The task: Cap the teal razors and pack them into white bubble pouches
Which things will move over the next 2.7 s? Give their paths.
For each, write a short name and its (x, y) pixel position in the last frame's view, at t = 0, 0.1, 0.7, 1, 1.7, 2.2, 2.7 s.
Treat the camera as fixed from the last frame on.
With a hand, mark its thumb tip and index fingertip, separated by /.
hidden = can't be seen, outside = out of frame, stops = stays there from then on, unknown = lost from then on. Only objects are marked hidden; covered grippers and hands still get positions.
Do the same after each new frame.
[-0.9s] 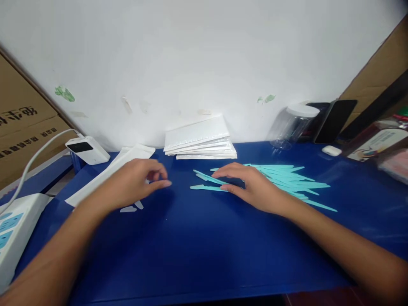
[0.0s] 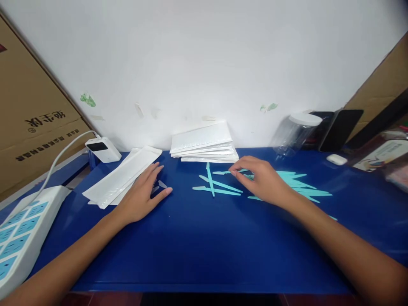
clear razor cap: hidden hidden hidden (175, 171) (170, 163) (185, 172) (194, 177)
teal razor: hidden hidden hidden hidden hidden (274, 174) (233, 173)
left hand: (171, 189)/(165, 165) (168, 184)/(160, 167) (178, 174)/(174, 178) (178, 172)/(174, 174) (175, 160)/(172, 171) (184, 170)/(184, 179) (191, 175)/(192, 177)
right hand: (234, 172)/(230, 176) (234, 173)/(229, 177) (239, 166)/(236, 171) (249, 156)/(246, 160) (265, 173)/(267, 174) (275, 177)/(276, 181) (234, 175)/(239, 177)

